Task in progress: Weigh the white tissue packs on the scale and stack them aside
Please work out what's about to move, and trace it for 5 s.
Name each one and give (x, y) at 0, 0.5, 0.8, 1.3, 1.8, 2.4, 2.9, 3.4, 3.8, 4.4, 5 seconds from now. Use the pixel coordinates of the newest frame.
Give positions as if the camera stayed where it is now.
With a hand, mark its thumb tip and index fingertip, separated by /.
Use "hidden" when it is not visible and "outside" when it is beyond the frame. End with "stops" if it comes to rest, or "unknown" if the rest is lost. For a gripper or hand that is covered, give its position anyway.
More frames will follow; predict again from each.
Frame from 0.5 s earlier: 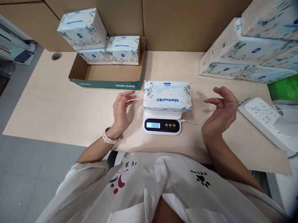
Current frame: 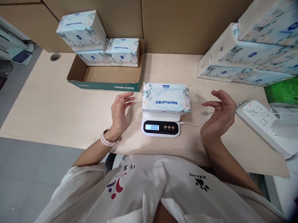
white floral tissue pack: (166, 98) (166, 98) (166, 98) (167, 97) (247, 81) (227, 85) stops
white floral tissue pack: (81, 30) (81, 30) (81, 30) (81, 30) (81, 30) (81, 30) (79, 32) (127, 51) (163, 97) stops
left hand: (123, 96)/(131, 96) (123, 95)/(131, 96) (123, 96)/(131, 99) (140, 103)/(146, 97) (222, 98)/(219, 82) (52, 2)/outside unknown
right hand: (230, 109)/(219, 92) (232, 109)/(220, 92) (227, 108)/(212, 93) (189, 111)/(183, 98) (261, 90)/(266, 81) (247, 78)/(254, 61) outside/(81, 10) (176, 53)/(160, 41) (196, 106)/(183, 92) (251, 113)/(232, 103) (265, 115)/(227, 104)

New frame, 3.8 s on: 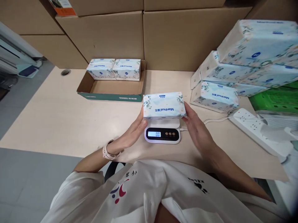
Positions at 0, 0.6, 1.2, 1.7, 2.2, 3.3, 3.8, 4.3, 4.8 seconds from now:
white floral tissue pack: (164, 106) (164, 106) (164, 106) (164, 106) (164, 106) (242, 88) (240, 86) stops
white floral tissue pack: (127, 69) (127, 69) (127, 69) (127, 69) (127, 69) (127, 69) (128, 69) (130, 78) (125, 78)
left hand: (147, 121)/(153, 106) (123, 106)/(129, 107) (125, 106)/(128, 112) (125, 106)/(128, 113) (125, 106)/(127, 114) (222, 91)/(215, 83) (122, 55)/(119, 59) (121, 64)/(117, 66) (111, 68)/(118, 72)
right hand: (193, 113)/(181, 102) (238, 118)/(222, 110) (248, 119)/(218, 111) (247, 120)/(217, 112) (244, 120)/(213, 111) (276, 97)/(269, 93) (206, 102)/(207, 90) (178, 103)/(173, 95) (124, 61)/(132, 70)

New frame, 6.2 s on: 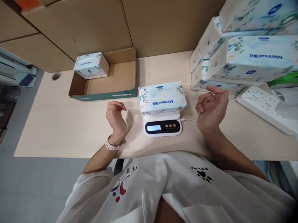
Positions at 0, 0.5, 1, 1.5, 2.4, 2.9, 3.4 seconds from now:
white floral tissue pack: (162, 98) (162, 98) (162, 98) (162, 98) (162, 98) (163, 98) outside
left hand: (112, 101)/(119, 107) (110, 103)/(118, 111) (112, 103)/(119, 111) (112, 102)/(119, 112) (119, 102)/(126, 112) (134, 105)/(138, 98) (262, 64)/outside
right hand: (235, 86)/(207, 89) (248, 84)/(210, 89) (249, 85)/(207, 91) (246, 85)/(204, 94) (236, 88)/(195, 95) unknown

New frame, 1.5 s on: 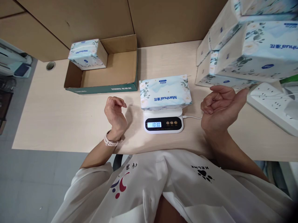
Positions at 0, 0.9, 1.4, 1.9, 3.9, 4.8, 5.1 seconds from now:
white floral tissue pack: (165, 93) (165, 93) (165, 93) hidden outside stops
white floral tissue pack: (88, 55) (88, 55) (88, 55) (88, 55) (103, 48) (168, 92) (168, 92)
left hand: (110, 96)/(118, 107) (117, 97)/(125, 108) (133, 100)/(138, 93) unknown
right hand: (263, 81)/(211, 90) (249, 84)/(201, 91) unknown

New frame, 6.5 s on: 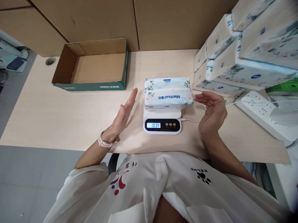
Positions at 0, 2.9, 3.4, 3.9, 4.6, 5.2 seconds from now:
white floral tissue pack: (169, 93) outside outside outside outside outside
white floral tissue pack: (251, 11) (256, 1) (201, 8) (155, 14) (133, 66) (132, 68)
left hand: (122, 105)/(139, 89) outside unknown

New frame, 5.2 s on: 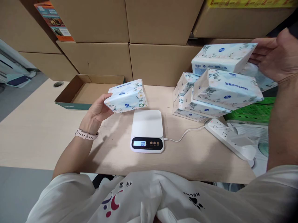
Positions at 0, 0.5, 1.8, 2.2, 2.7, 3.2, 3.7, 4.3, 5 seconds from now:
white floral tissue pack: (227, 90) (217, 88) (182, 95) stops
white floral tissue pack: (223, 58) (180, 79) stops
white floral tissue pack: (127, 96) (127, 99) (144, 107) (148, 118) stops
left hand: (115, 94)/(120, 88) (115, 97)/(121, 92) (125, 97)/(138, 97) (132, 108)/(143, 108) (109, 114)/(96, 95) (108, 114)/(126, 104) (114, 116)/(129, 106) (113, 116)/(129, 107) (112, 117)/(129, 106)
right hand: (281, 22)/(252, 43) (197, 101)/(204, 76) (167, 115)/(165, 98) (168, 124)/(165, 111) (182, 129)/(194, 108) (180, 135)/(190, 110) (173, 135)/(186, 108) (190, 120)/(177, 105) (192, 119)/(170, 107)

